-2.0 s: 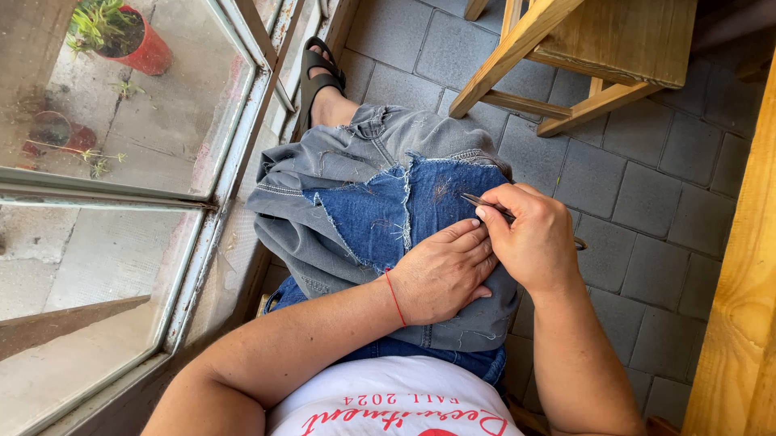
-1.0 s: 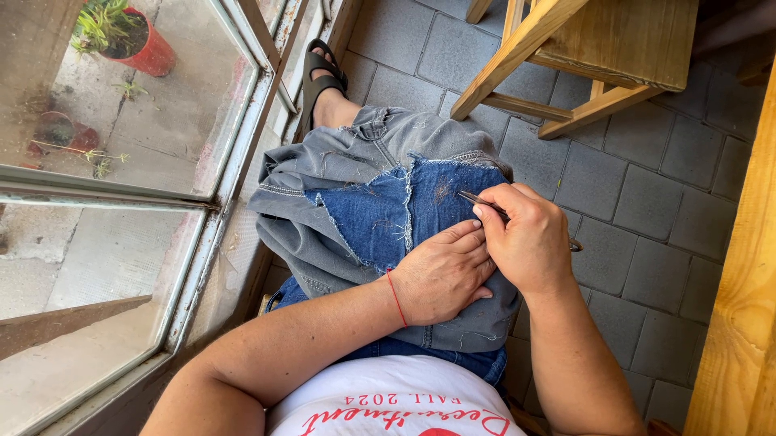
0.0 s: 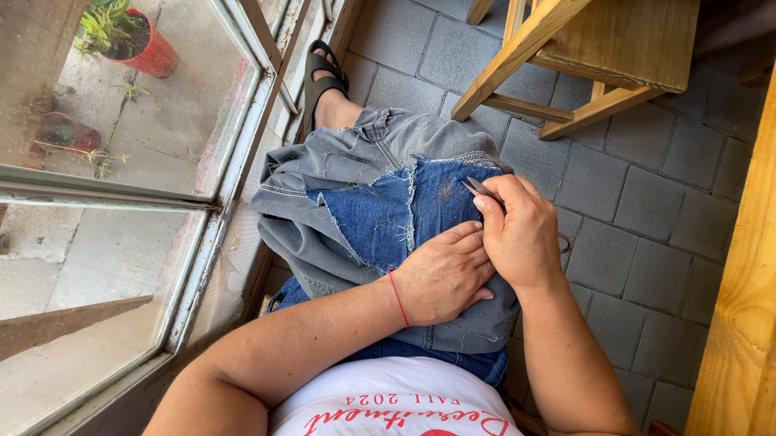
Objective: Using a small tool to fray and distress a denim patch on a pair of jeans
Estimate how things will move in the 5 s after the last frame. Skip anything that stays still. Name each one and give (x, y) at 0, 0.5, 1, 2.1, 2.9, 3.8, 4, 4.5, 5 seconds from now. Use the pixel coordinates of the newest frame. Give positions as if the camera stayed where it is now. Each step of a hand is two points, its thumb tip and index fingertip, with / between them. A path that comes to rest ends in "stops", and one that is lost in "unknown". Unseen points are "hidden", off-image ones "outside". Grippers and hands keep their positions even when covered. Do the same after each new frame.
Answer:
small metal scissors: (495, 199) (491, 188) (497, 210) (498, 220) (509, 220) (488, 214) (504, 221) (500, 218) (486, 222)
blue denim patch: (409, 212) (408, 213) (423, 222) (424, 228) (419, 224) (413, 223) (421, 226) stops
left hand: (494, 295)/(494, 258) (494, 294)/(497, 256) (459, 215)/(444, 159) (465, 212)/(476, 185) (472, 218)/(446, 190) (481, 223)/(471, 233) (432, 172)/(442, 175) (458, 200)/(457, 191) (453, 198)/(450, 199)
right hand: (481, 195)/(484, 193) (482, 187)/(486, 186) (477, 198)/(477, 200) (476, 208)/(476, 213) (492, 205)/(486, 184) (460, 200)/(462, 178) (474, 206)/(477, 173) (491, 213)/(482, 179) (453, 219)/(459, 177)

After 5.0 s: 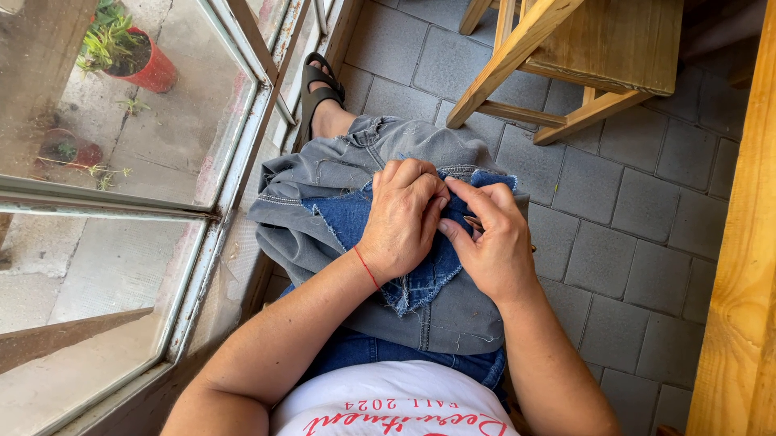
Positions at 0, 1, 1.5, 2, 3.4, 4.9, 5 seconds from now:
small metal scissors: (478, 224) (511, 212) hidden hidden (479, 203) (501, 206) (502, 207)
blue denim patch: (412, 228) (403, 215) (406, 212) (404, 216) (408, 227) stops
left hand: (444, 201)/(441, 201) (474, 268)/(483, 242) (469, 265)/(490, 243) (470, 239)/(476, 232) (459, 222)/(466, 167) stops
right hand: (445, 222)/(449, 180) (475, 182)/(486, 169) (493, 187)/(505, 164) (505, 202)/(498, 170) (462, 199)/(470, 199) (477, 199)/(485, 201) (479, 198)/(487, 201)

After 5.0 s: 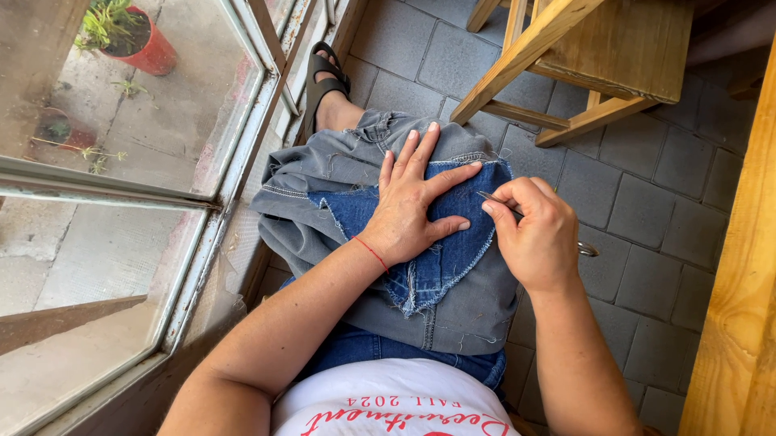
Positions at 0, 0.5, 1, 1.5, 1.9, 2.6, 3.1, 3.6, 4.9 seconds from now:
small metal scissors: (512, 210) (502, 205) (500, 203) (498, 202) (497, 202) (499, 224) (502, 204) stops
right hand: (489, 200)/(498, 203) (480, 198)/(490, 198) (479, 197)/(491, 200) (475, 194)/(488, 199) (474, 196)/(486, 198) (458, 216)/(469, 216) (482, 197)/(492, 199) stops

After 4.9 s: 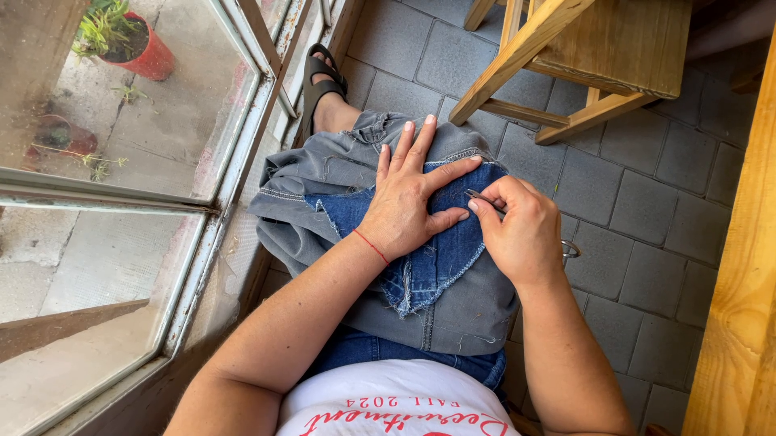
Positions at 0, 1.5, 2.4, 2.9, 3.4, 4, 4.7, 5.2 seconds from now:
right hand: (474, 200)/(484, 200) (474, 200)/(487, 202) (473, 207)/(484, 206) (475, 200)/(488, 202) (475, 199)/(488, 201) (459, 208)/(470, 209) (475, 199)/(488, 202) (472, 199)/(485, 201)

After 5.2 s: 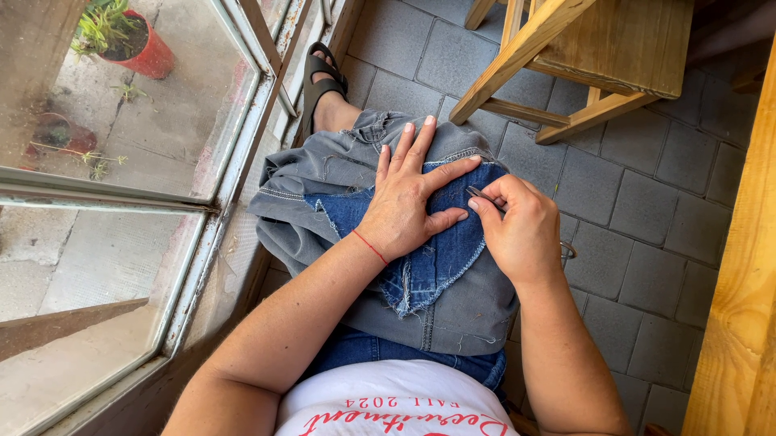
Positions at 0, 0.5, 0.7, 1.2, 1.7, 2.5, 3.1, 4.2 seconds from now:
small metal scissors: (497, 205) (504, 213) (505, 211) (498, 219) (523, 187) (508, 216) hidden (478, 202)
left hand: (463, 218)/(477, 160) (464, 218)/(476, 160) (467, 216)/(478, 160) (471, 188)/(466, 188) (472, 242)/(460, 136) (479, 238)/(464, 191) (479, 378)/(505, 340) (447, 197)/(437, 197)
right hand: (473, 199)/(485, 200) (478, 203)/(490, 204) (478, 202)/(490, 203) (474, 212)/(484, 203) (521, 188)/(516, 165) (488, 213)/(499, 215) (516, 191)/(519, 161) (478, 205)/(465, 188)

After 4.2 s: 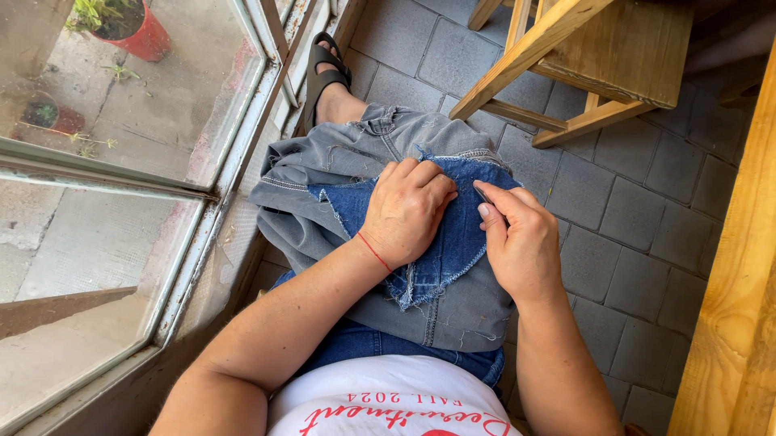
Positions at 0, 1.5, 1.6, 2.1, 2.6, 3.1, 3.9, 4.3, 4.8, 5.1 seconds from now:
small metal scissors: (487, 200) (478, 201) (473, 199) (466, 197) (463, 198) (514, 193) (516, 219) (536, 236) (532, 221) (547, 244)
blue denim patch: (417, 220) (417, 221) (417, 221) (417, 220) (417, 221) (416, 221) (416, 215) (425, 228) (427, 212) (437, 221)
left hand: (456, 194)/(446, 193) (450, 192)/(445, 197) (450, 194)/(444, 197) (449, 193)/(445, 198) (449, 195)/(444, 200) (471, 252)/(487, 192) (472, 311)/(474, 295) (477, 332)/(478, 324) (475, 256)/(473, 248) (447, 190)/(453, 177)
right hand: (487, 203)/(475, 185) (466, 197)/(465, 194) (466, 198)/(466, 197) (465, 199)/(464, 200) (463, 197)/(462, 200) (482, 189)/(507, 174) (493, 181)/(504, 167) (510, 208)/(525, 217) (517, 184)/(529, 193) (497, 221)/(507, 214)

